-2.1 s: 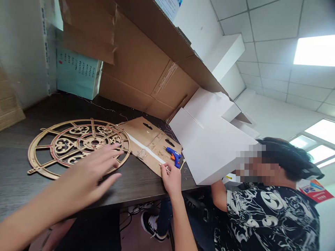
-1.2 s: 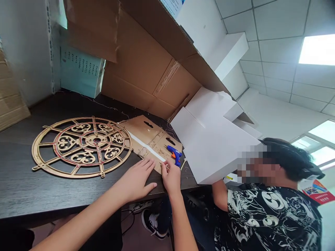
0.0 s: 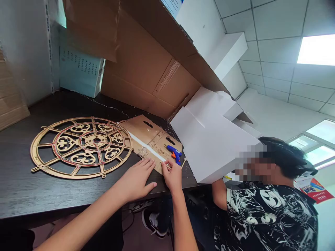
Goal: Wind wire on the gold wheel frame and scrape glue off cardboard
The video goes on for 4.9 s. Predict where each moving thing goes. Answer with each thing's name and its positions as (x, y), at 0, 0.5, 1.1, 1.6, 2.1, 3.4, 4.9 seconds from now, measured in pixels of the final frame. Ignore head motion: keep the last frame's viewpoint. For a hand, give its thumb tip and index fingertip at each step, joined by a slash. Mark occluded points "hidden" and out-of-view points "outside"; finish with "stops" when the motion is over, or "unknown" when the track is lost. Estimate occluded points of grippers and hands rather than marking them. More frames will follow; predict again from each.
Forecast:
right hand: (163, 163)/(163, 168) (164, 162)/(162, 166) (163, 163)/(162, 167) (162, 163)/(161, 167) (163, 163)/(162, 167) (165, 162)/(164, 169) (159, 163)/(158, 164)

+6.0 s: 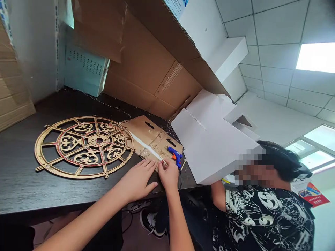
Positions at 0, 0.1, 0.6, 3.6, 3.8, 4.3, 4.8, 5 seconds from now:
right hand: (160, 163)/(160, 165) (161, 163)/(160, 165) (162, 166)/(160, 164) (161, 156)/(160, 162) (163, 160)/(162, 167) stops

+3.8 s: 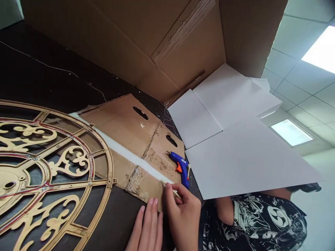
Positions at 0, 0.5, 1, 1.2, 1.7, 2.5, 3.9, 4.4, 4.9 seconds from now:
thin wooden stick: (173, 192) (175, 196) (175, 191) (177, 195) (176, 187) (174, 184) (173, 193) (169, 187) (170, 191)
right hand: (167, 186)/(164, 193) (170, 187)/(165, 196) (171, 185)/(168, 193) (172, 186)/(168, 194) (172, 181)/(168, 188) (168, 179)/(166, 185) (167, 188)/(166, 195) (163, 180)/(159, 187) (164, 185)/(161, 194)

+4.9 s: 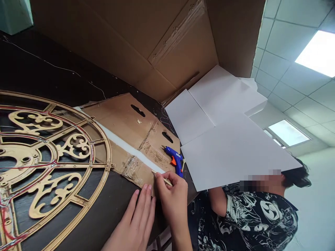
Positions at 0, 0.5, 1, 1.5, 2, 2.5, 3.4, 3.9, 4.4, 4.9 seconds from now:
thin wooden stick: (163, 179) (161, 174) (163, 180) (164, 182) (157, 174) (152, 169) (152, 170) (155, 171) (156, 167) (152, 162)
left hand: (151, 231)/(155, 200) (153, 229)/(154, 200) (153, 230)/(154, 201) (155, 229)/(153, 200) (155, 232)/(154, 201) (158, 233)/(157, 203) (159, 232)/(158, 202) (159, 232)/(159, 202) (159, 233)/(159, 201) (154, 235)/(157, 201)
right hand: (158, 173)/(156, 182) (156, 166)/(153, 174) (157, 175)/(155, 185) (159, 175)/(157, 186) (151, 169)/(151, 179) (145, 163)/(143, 172) (146, 162)/(144, 172) (149, 163)/(146, 170) (151, 160)/(146, 167) (147, 156)/(144, 162)

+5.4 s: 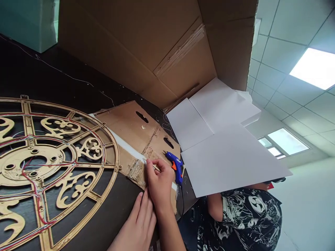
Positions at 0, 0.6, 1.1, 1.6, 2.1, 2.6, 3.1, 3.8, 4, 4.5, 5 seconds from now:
thin wooden stick: (154, 166) (153, 165) (156, 166) (147, 156) (153, 156) (150, 155) (160, 153) (153, 175) (152, 173) (152, 171) (154, 170)
left hand: (157, 234)/(161, 201) (158, 235)/(160, 202) (157, 234)/(164, 200) (158, 233)/(160, 203) (158, 235)/(156, 206) stops
right hand: (149, 160)/(146, 166) (148, 160)/(145, 166) (152, 160)/(149, 165) (143, 154)/(140, 154) (147, 154)/(148, 155) (147, 154)/(145, 154) (159, 154)/(156, 163) (152, 174)/(155, 190) (155, 176)/(155, 190) (161, 180)/(161, 183) (168, 179)/(165, 180)

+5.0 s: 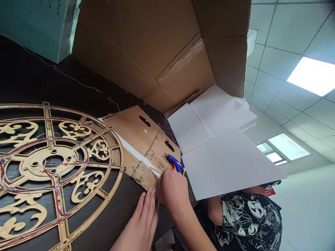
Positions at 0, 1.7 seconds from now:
thin wooden stick: (156, 172) (160, 180)
right hand: (169, 180)/(166, 182) (171, 191)/(170, 188)

